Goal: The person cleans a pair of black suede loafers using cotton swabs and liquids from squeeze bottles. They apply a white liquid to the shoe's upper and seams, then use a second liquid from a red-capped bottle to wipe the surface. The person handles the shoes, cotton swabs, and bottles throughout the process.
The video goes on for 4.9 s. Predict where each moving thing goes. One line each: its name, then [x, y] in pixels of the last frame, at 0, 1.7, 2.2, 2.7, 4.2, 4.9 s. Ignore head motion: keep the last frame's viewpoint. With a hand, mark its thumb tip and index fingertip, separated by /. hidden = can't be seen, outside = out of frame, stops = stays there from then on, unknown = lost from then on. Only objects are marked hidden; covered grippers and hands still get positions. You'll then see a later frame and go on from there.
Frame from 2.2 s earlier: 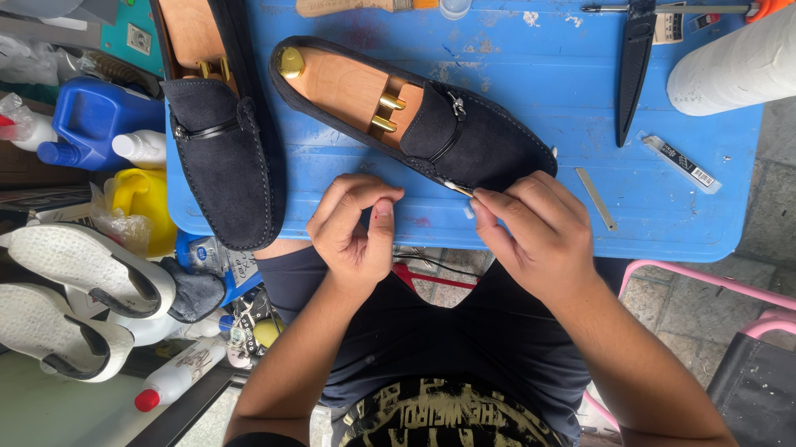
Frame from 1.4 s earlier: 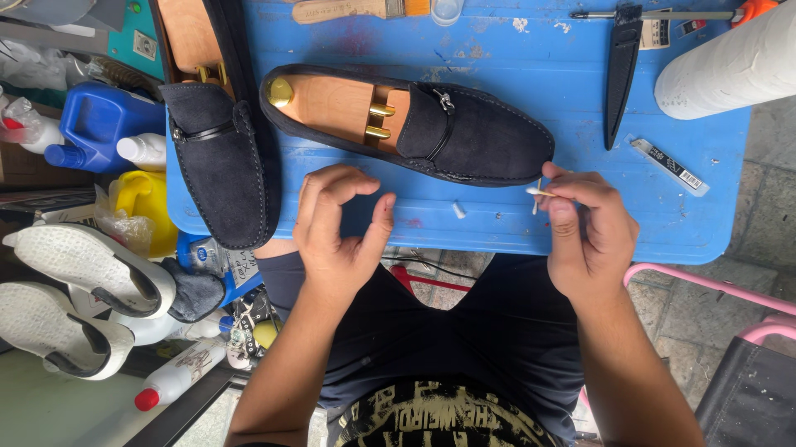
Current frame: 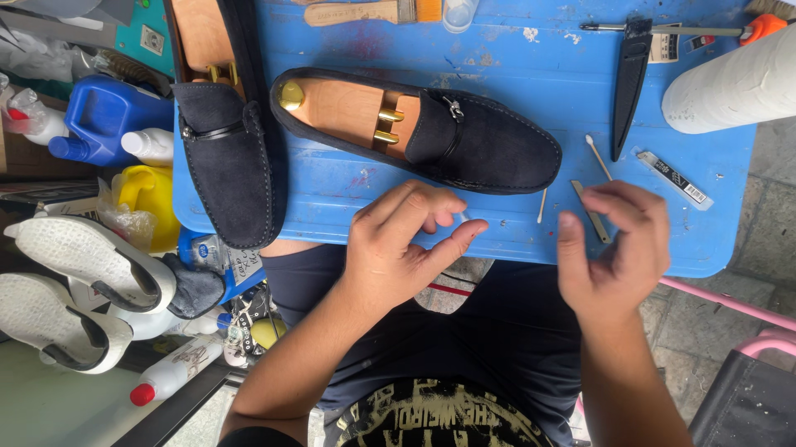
wooden cotton swab: hidden hidden outside [774, 253] [424, 219] [416, 210]
clear plastic bottle with red label: hidden outside outside outside [337, 197] [344, 183]
red bottle cap: hidden outside hidden hidden [342, 162] [353, 146]
left hand: [479, 225]/[456, 207] [461, 170]/[422, 105] unknown
right hand: [567, 206]/[592, 199] outside outside [759, 263]/[721, 271] [425, 217]/[411, 234] [423, 207]/[406, 220]

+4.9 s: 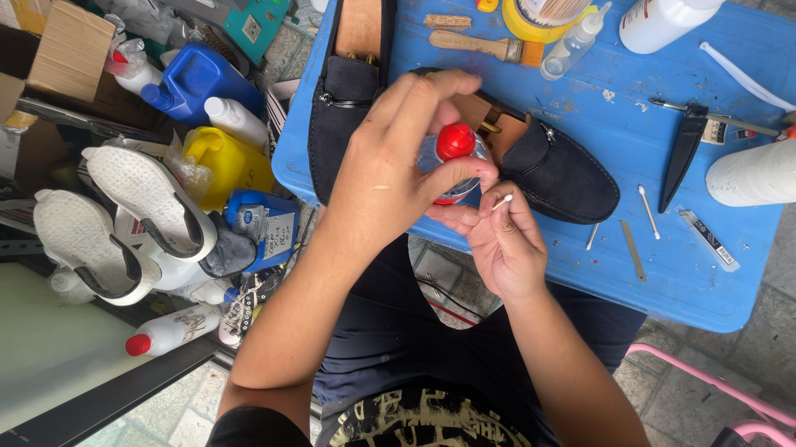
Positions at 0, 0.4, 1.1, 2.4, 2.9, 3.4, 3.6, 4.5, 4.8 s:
wooden cotton swab: [499, 205] [494, 208] [511, 207] [452, 141] [457, 145] [519, 164] [517, 209] [500, 218] [505, 215]
red bottle cap: [455, 142] [448, 148] [462, 147] [367, 138] [392, 140] [446, 134] [456, 143] stops
left hand: [492, 169]/[473, 84] [479, 168]/[457, 110] [489, 171]/[463, 87] [391, 164]/[359, 119] [409, 172]/[388, 121] [450, 168]/[435, 111] [461, 173]/[458, 118] [467, 180]/[477, 89] [470, 188]/[478, 86]
right hand: [505, 204]/[487, 211] [501, 206]/[482, 216] [520, 204]/[501, 213] [458, 142]/[466, 125] [474, 130]/[474, 125] [560, 170]/[579, 176] [550, 211]/[558, 217] [502, 224]/[498, 220] [505, 225]/[501, 219]

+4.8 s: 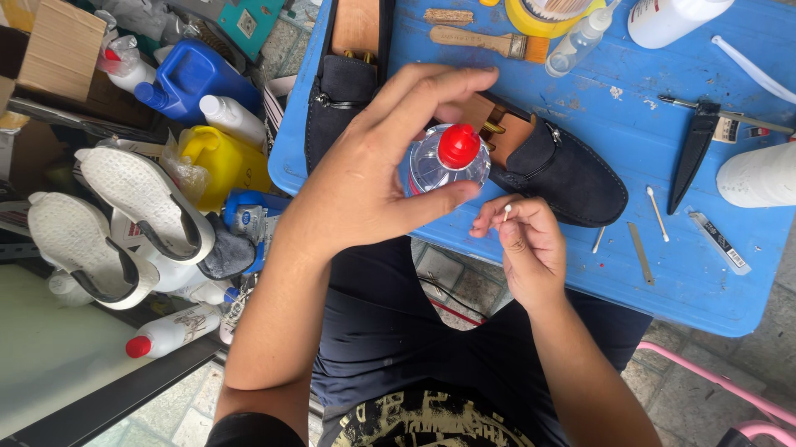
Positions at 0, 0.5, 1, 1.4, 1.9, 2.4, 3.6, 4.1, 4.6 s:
wooden cotton swab: [506, 215] [512, 213] [513, 213] [577, 210] [571, 225] [520, 257] [514, 252] stops
left hand: [470, 190]/[478, 85] [454, 188]/[484, 65] [470, 175]/[464, 58] [486, 235]/[485, 224] [492, 249]/[493, 250] [499, 237]/[445, 262] [499, 238]/[450, 259] stops
right hand: [507, 225]/[502, 219] [515, 225]/[506, 222] [515, 225]/[506, 222] [571, 229]/[558, 223] [578, 238]/[578, 234] [538, 260]/[550, 252] [531, 253]/[542, 247] stops

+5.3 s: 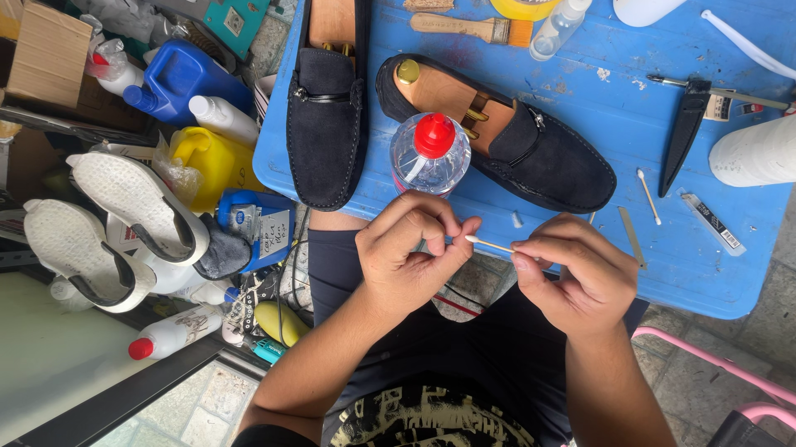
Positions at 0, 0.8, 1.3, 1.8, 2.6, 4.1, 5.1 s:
wooden cotton swab: [495, 245] [492, 246] [495, 238] [492, 243] [492, 243] [519, 234] [482, 218]
clear plastic bottle with red label: [430, 154] [430, 154] [430, 154] [430, 154] [430, 154] [430, 154] [412, 162]
left hand: [479, 229]/[436, 250] [477, 228]/[434, 251] [477, 227]/[435, 253] [478, 231]/[432, 255] [473, 232]/[430, 254] [455, 229]/[412, 227] [453, 155]/[420, 78]
right hand: [513, 249]/[525, 241] [512, 249]/[522, 242] [513, 244]/[522, 238] [510, 248]/[518, 241] [508, 250]/[518, 244] [536, 241]/[535, 232] [491, 218]/[481, 218]

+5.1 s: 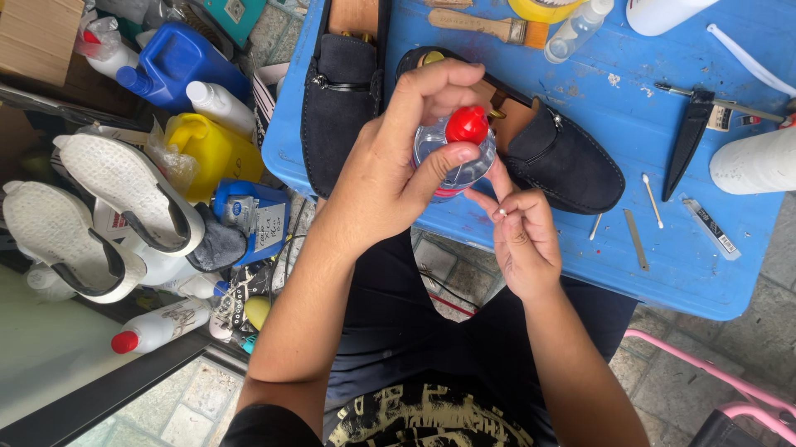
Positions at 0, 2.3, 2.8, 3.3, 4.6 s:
black suede loafer with shoe tree: [516, 134] [516, 134] [516, 134] [516, 134] [469, 93]
wooden cotton swab: [502, 215] [691, 220] [660, 220] [656, 212] [656, 212]
clear plastic bottle with red label: [453, 154] hidden hidden outside hidden
red bottle cap: [466, 125] hidden hidden outside hidden
right hand: [512, 214]/[502, 215] [699, 232]/[707, 230] [671, 232]/[678, 232] [680, 218]/[737, 209] [425, 44]/[487, 2]

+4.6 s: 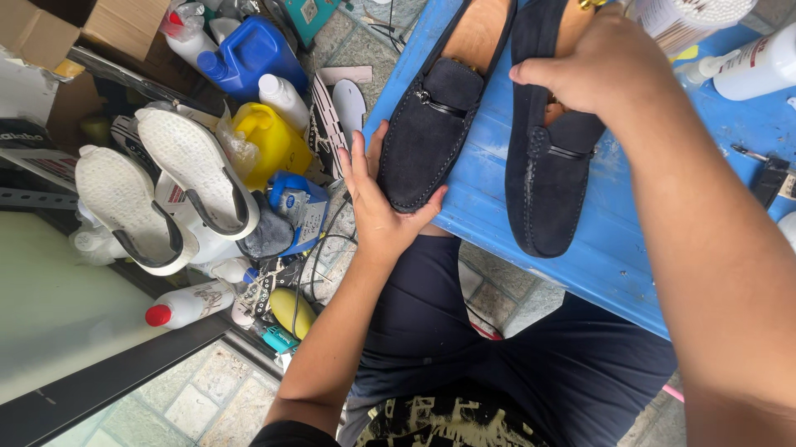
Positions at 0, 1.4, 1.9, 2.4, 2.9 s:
black suede loafer with shoe tree: [553, 130] [525, 118] stops
black suede loafer with shoe tree: [442, 99] [430, 94] [437, 96] [425, 101] [425, 101]
left hand: [446, 190]/[354, 136] [445, 189]/[354, 142] [450, 192]/[366, 141] [466, 262]/[420, 238] [434, 250]/[457, 248]
right hand: [527, 80]/[591, 50] [565, 99]/[595, 63] [530, 210]/[552, 179] [568, 248]/[581, 236] unknown

